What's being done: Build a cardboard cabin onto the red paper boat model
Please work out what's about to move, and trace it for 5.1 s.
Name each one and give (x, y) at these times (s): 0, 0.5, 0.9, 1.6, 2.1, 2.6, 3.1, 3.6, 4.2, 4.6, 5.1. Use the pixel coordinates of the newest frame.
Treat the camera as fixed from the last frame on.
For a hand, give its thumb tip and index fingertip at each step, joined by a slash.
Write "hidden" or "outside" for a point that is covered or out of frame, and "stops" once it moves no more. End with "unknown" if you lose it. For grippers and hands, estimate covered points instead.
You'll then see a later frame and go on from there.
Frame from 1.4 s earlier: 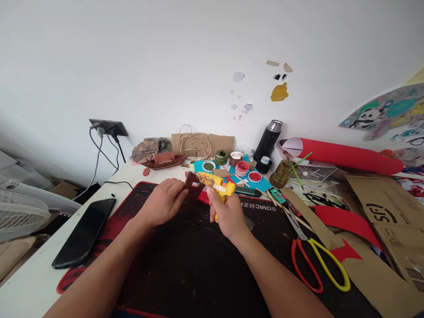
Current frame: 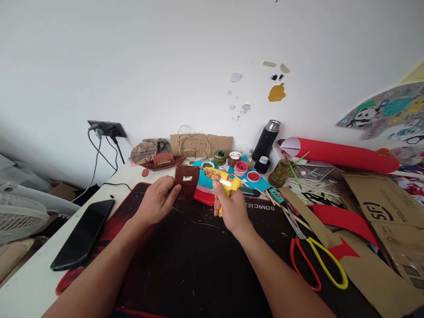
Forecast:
yellow hot glue gun: (225, 181) (223, 182) (220, 184) (215, 186) (216, 186) (215, 186) (211, 188) (170, 219) (150, 239) stops
brown cardboard cabin piece with windows: (186, 185) (185, 184) (187, 185) (189, 187) (189, 186) (188, 186) (185, 179) (115, 167) (154, 188) (191, 205) (233, 170)
red paper boat: (205, 196) (205, 196) (205, 196) (205, 196) (205, 196) (205, 196) (205, 196) (205, 196) (175, 191) (180, 186) (206, 195)
left hand: (179, 185)/(173, 194) (178, 184)/(172, 194) (180, 186)/(174, 196) (185, 188)/(178, 199) (184, 188)/(178, 199) (184, 187)/(177, 199) (176, 183)/(169, 194) (108, 164)/(120, 165) (149, 182)/(155, 182) (192, 193)/(191, 199) (197, 183)/(195, 188)
right hand: (212, 179)/(216, 203) (211, 180)/(215, 205) (208, 184)/(213, 207) (204, 188)/(207, 208) (204, 186)/(209, 207) (202, 187)/(209, 211) (200, 191)/(206, 212) (159, 230)/(173, 225) (182, 199)/(181, 194) (205, 202)/(197, 191) (233, 176)/(244, 191)

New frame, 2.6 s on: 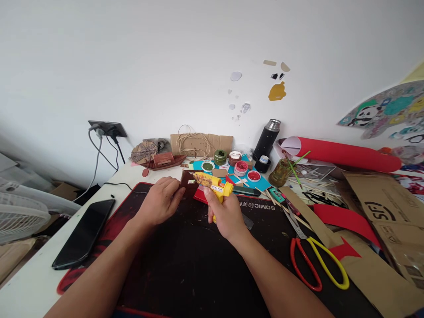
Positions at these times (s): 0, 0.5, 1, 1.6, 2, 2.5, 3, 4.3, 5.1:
yellow hot glue gun: (215, 185) (211, 187) (170, 219) (150, 239) stops
brown cardboard cabin piece with windows: (188, 185) (185, 179) (114, 167) (153, 188) (191, 205) (232, 170) (212, 176) (208, 182) (205, 184)
red paper boat: (200, 196) (200, 196) (200, 196) (174, 190) (179, 185) (206, 194) (207, 197) stops
left hand: (184, 187)/(176, 199) (176, 183)/(169, 193) (107, 164)/(120, 165) (149, 181)/(154, 182) (191, 192)/(190, 198) (197, 183)/(194, 187) (189, 194)/(192, 197) (189, 201)/(195, 206) (187, 201)/(192, 206)
right hand: (202, 187)/(209, 210) (200, 190)/(205, 212) (159, 230)/(172, 225) (182, 198)/(180, 194) (205, 201)/(196, 190) (233, 175)/(244, 191) (213, 176)/(226, 189) (212, 183)/(219, 190) (210, 183)/(216, 190)

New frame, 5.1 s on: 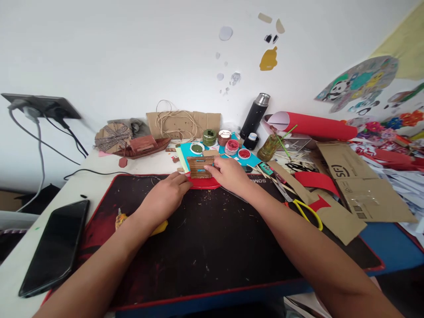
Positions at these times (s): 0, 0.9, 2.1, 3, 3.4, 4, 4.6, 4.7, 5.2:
left hand: (183, 187)/(189, 191) (184, 171)/(184, 166) (199, 177)/(199, 172) (199, 177)/(203, 170) (196, 177)/(198, 176) (197, 177)/(193, 178) (199, 179)/(202, 170) stops
right hand: (206, 166)/(212, 172) (206, 167)/(214, 173) (207, 166)/(214, 172) (208, 179)/(213, 177) (208, 178)/(210, 175) (205, 177)/(210, 176) (205, 175)/(212, 177) (204, 174)/(212, 176) (211, 168)/(205, 163)

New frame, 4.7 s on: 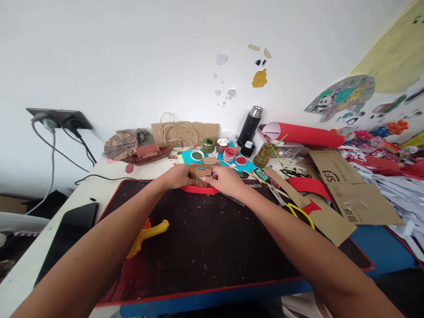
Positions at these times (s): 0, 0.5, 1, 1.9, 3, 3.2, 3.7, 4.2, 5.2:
brown cardboard cabin piece with windows: (200, 174) (199, 176) (195, 178) (198, 179) (202, 178) (203, 179) (202, 181) (200, 183) (198, 187)
left hand: (198, 184)/(201, 176) (196, 182)/(200, 176) (196, 171)/(192, 175) (199, 175)/(194, 171) (190, 180)/(195, 185) (189, 185)/(198, 189) (189, 198)/(197, 198) (192, 201)/(199, 200) (186, 192)/(192, 180)
right hand: (203, 179)/(211, 181) (209, 173)/(204, 169) (210, 179)/(200, 174) (206, 177)/(210, 184) (209, 175)/(214, 184) (209, 177)/(219, 186) (206, 179)/(213, 188) (206, 187)/(214, 195) (209, 194)/(218, 203)

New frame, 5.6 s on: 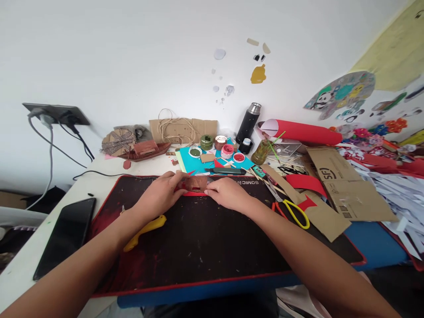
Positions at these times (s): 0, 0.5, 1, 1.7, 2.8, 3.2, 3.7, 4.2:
brown cardboard cabin piece with windows: (195, 184) (196, 182) (204, 182) (209, 184) stops
red paper boat: (195, 193) (200, 191) (207, 190) (209, 194) stops
left hand: (183, 188)/(189, 177) (185, 187)/(189, 178) (193, 194)/(196, 177) (205, 185)/(205, 179) (199, 193)/(196, 187) (201, 192)/(200, 190) (203, 195)/(199, 192) (204, 195)/(199, 194)
right hand: (207, 191)/(215, 199) (221, 179)/(218, 180) (224, 182)/(222, 181) (229, 182)/(226, 182) (220, 189)/(215, 187) (220, 187)/(216, 186) (220, 189)/(215, 187) (219, 194)/(215, 192)

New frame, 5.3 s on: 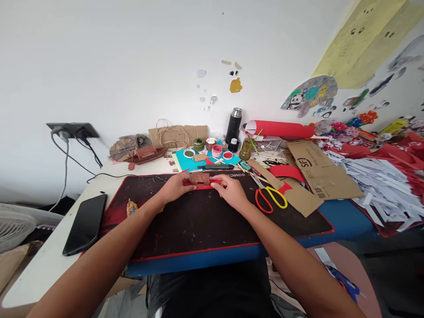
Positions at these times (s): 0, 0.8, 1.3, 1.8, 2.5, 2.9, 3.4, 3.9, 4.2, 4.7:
yellow hot glue gun: (132, 208) (132, 208) (132, 208) (132, 208) (132, 208) (132, 208) (132, 208) (124, 208) (125, 194) (131, 191)
left hand: (197, 186)/(193, 187) (195, 187)/(197, 179) (196, 187)/(198, 175) (199, 187)/(205, 173) (198, 185)/(205, 173) (197, 185)/(204, 172) (179, 180)/(179, 169) (160, 207)/(167, 207) (152, 196)/(162, 197) (174, 182)/(179, 172)
right hand: (213, 183)/(211, 180) (206, 190)/(207, 180) (206, 189)/(208, 180) (207, 189)/(208, 179) (207, 188)/(207, 178) (212, 184)/(211, 175) (215, 185)/(212, 177) stops

